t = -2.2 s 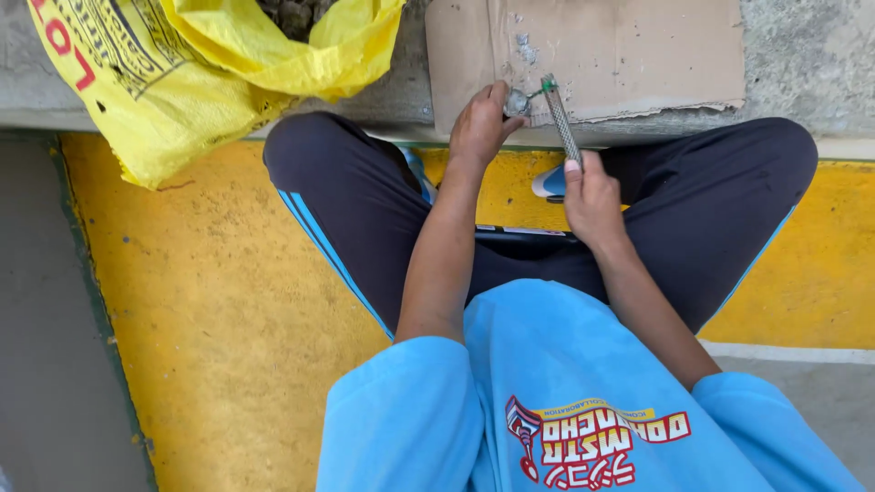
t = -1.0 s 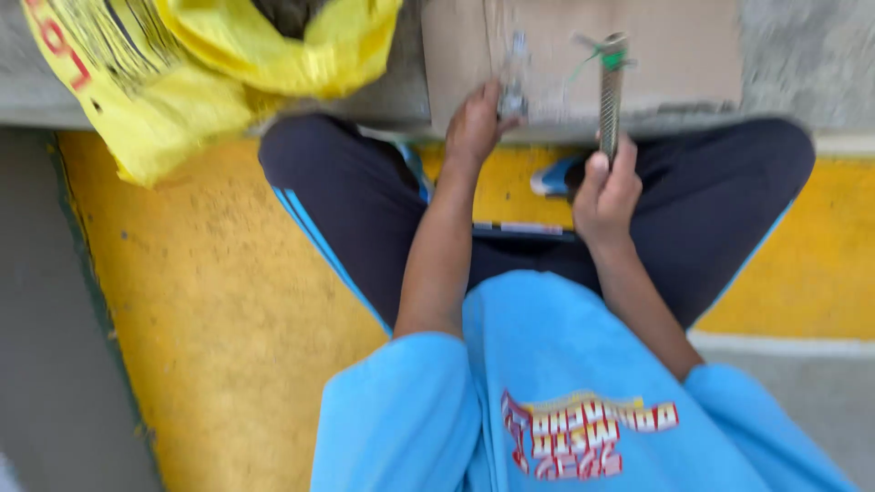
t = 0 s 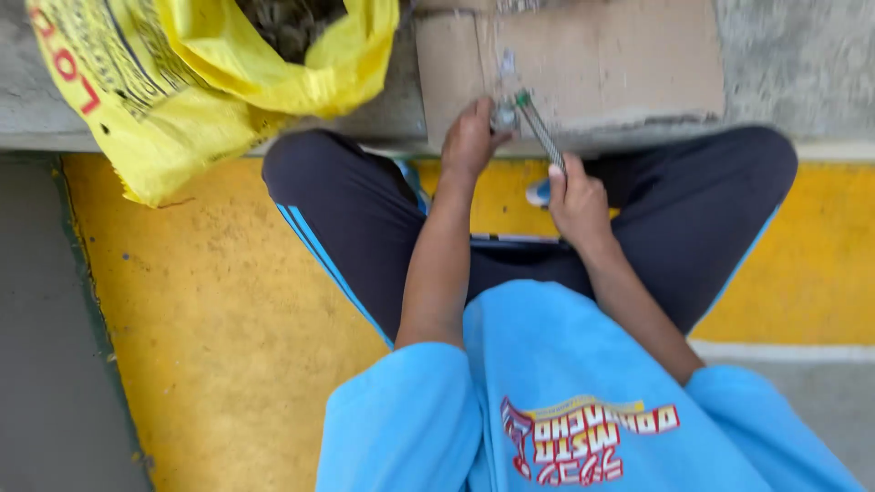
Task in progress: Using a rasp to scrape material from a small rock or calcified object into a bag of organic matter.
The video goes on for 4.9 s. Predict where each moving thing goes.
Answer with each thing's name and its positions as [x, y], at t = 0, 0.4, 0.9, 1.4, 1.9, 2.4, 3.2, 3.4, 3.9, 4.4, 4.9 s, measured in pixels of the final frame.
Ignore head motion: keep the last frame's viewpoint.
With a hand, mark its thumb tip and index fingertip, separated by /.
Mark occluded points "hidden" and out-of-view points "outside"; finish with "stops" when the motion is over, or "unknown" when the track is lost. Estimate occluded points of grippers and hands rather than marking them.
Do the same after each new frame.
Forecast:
metal rod tool with nail and green tie: [544, 137] [571, 114] [541, 140] [545, 132] [610, 111] [578, 140] [554, 128] [568, 123] [579, 140] [704, 147] [815, 153]
small whitish-gray shell: [503, 118] [504, 116] [504, 129] [503, 117] [505, 100] [514, 111] [523, 114] [526, 113] [529, 114] [511, 111] [506, 114]
left hand: [510, 142]/[490, 117] [509, 141]/[488, 114] [511, 133]/[490, 99] [511, 128]/[488, 103] [502, 83]/[488, 117] [508, 93]/[504, 133] [529, 139]/[504, 91] [537, 141]/[513, 87] [532, 141]/[516, 85] [522, 125]/[502, 93] [513, 127]/[492, 96]
right hand: [553, 177]/[558, 160] [563, 164]/[568, 148] [555, 163]/[560, 148] [571, 155]/[571, 138] [638, 144]/[606, 148] [614, 168]/[583, 173] [574, 157]/[557, 159] [590, 156]/[570, 158] [597, 170]/[590, 164] [871, 196]/[853, 194] [809, 175]/[820, 172]

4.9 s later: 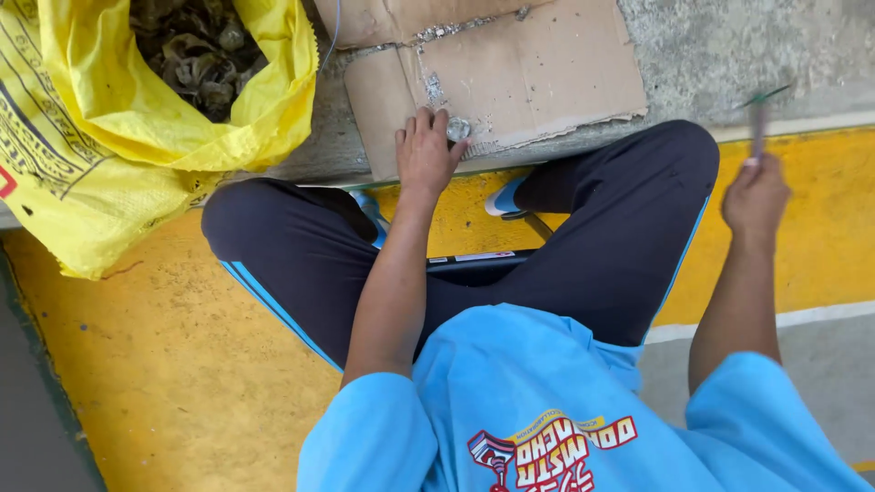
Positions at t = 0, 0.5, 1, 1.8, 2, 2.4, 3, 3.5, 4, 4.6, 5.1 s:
metal rod tool with nail and green tie: [757, 137] [826, 151] [806, 112] [533, 137] [509, 142] [511, 139] [496, 148] [512, 139] [495, 140] [493, 152] [498, 146]
right hand: [754, 158]/[765, 154] [821, 159]/[823, 153] [780, 151]/[778, 155] [539, 168]/[523, 164] [521, 169]/[509, 167] [514, 177]/[507, 170] [513, 182]/[509, 176] [511, 177]/[508, 170] [506, 171]/[507, 158] [503, 178]/[507, 175] [510, 171]/[508, 173]

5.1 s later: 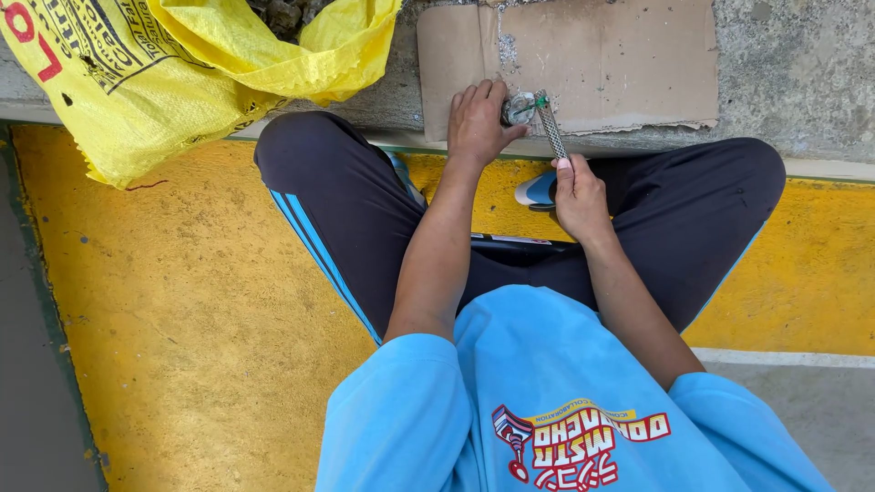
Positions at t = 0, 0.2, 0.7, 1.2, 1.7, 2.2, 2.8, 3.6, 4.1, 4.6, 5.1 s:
metal rod tool with nail and green tie: [554, 134] [553, 135] [554, 135] [554, 131] [560, 131] [560, 129] [559, 132] [570, 126] [549, 131] [549, 132] [570, 127]
right hand: [562, 161]/[557, 163] [561, 161]/[556, 164] [561, 161]/[555, 166] [562, 159]/[555, 165] [568, 156]/[564, 154] [567, 155]/[558, 154] [566, 155]/[568, 133] [563, 157]/[578, 123] [557, 167]/[567, 126] [555, 169]/[566, 130] [558, 162]/[569, 123]

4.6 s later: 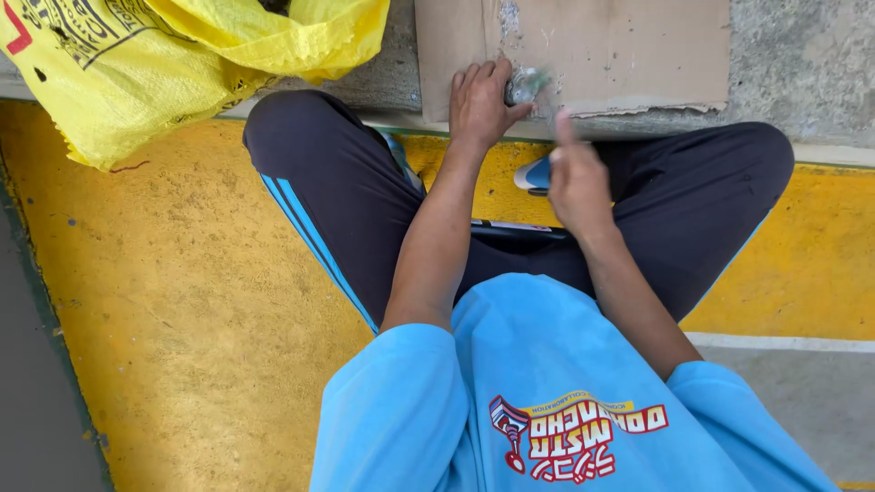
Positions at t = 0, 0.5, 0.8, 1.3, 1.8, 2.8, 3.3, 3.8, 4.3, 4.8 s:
metal rod tool with nail and green tie: [554, 112] [576, 106] [563, 108] [551, 112] [597, 125] [644, 136] [634, 160] [658, 204] [651, 216] [647, 220]
left hand: [529, 109]/[507, 80] [527, 110]/[509, 76] [526, 113]/[507, 79] [526, 107]/[508, 71] [531, 107]/[514, 71] [622, 101]/[627, 85] [585, 132]/[589, 117] [611, 167]/[622, 155] [621, 175]/[629, 166] [627, 185]/[631, 177]
right hand: [559, 151]/[572, 110] [562, 144]/[575, 102] [555, 155]/[566, 114] [553, 151]/[563, 107] [592, 163]/[598, 125] [639, 182]/[635, 152] [643, 190]/[624, 161] [689, 152]/[634, 187] [701, 163]/[643, 216] [691, 168]/[640, 218]

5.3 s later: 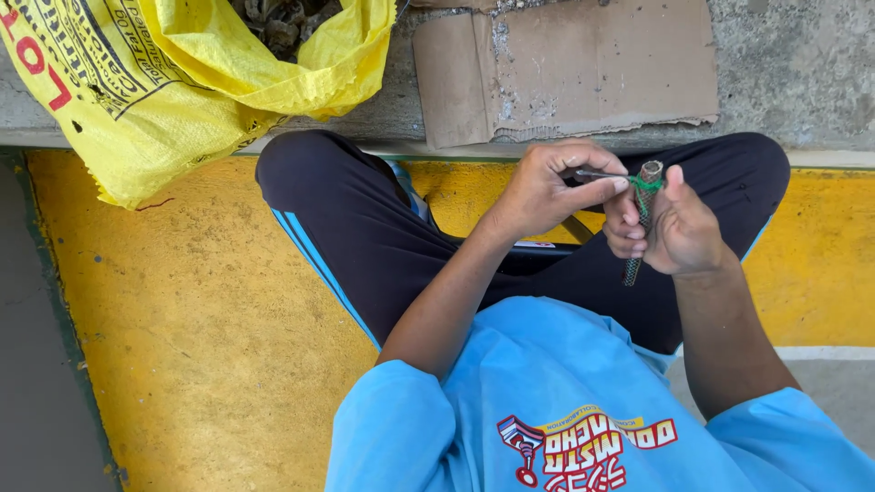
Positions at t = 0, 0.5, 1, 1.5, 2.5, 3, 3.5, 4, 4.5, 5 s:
metal rod tool with nail and green tie: [640, 224] [634, 222] [633, 220] [634, 218] [611, 185] [612, 147] [616, 150] [568, 172] [593, 186] [591, 170]
left hand: [619, 184]/[622, 171] [615, 190]/[617, 178] [614, 187]/[619, 171] [610, 189]/[615, 174] [607, 161]/[601, 138] [596, 149]/[600, 124] [613, 153]/[610, 122] [567, 116]/[585, 122] [623, 198]/[625, 176] [625, 182]/[603, 163]
right hand: [684, 165]/[639, 221] [672, 171]/[632, 226] [673, 169]/[618, 214] [665, 176]/[620, 217] [627, 167]/[599, 185] [616, 164]/[638, 137] [615, 160]/[619, 156] [635, 148]/[625, 148] [618, 183]/[611, 144] [602, 172]/[597, 142]

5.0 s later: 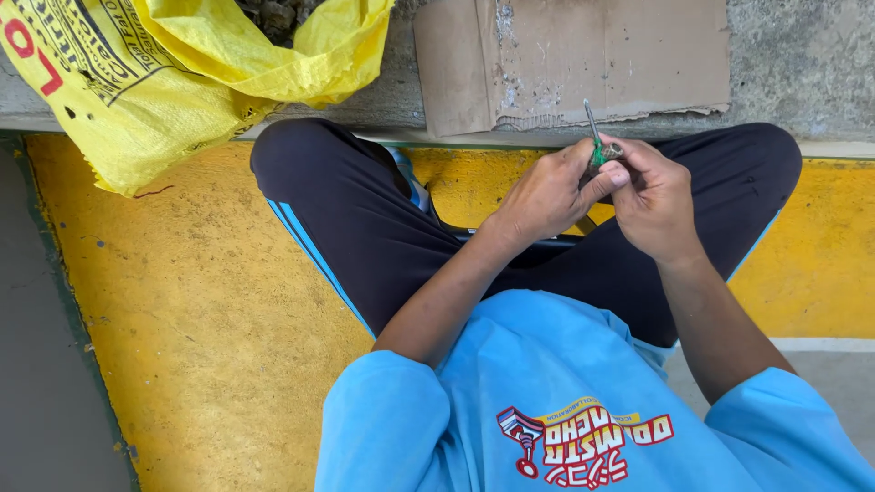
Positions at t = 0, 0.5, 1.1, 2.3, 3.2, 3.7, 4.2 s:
metal rod tool with nail and green tie: [593, 167] [590, 176] [582, 185] [591, 182] [566, 145] [672, 111] [675, 88]
left hand: [627, 179]/[607, 159] [612, 190]/[611, 164] [605, 196]/[602, 174] [616, 197]/[624, 158] [576, 115]/[553, 99] unknown
right hand: [605, 168]/[600, 138] [622, 174]/[627, 137] [613, 197]/[622, 163] [632, 195]/[645, 164] [589, 171]/[569, 168] [686, 143]/[659, 153] [664, 143]/[641, 141]

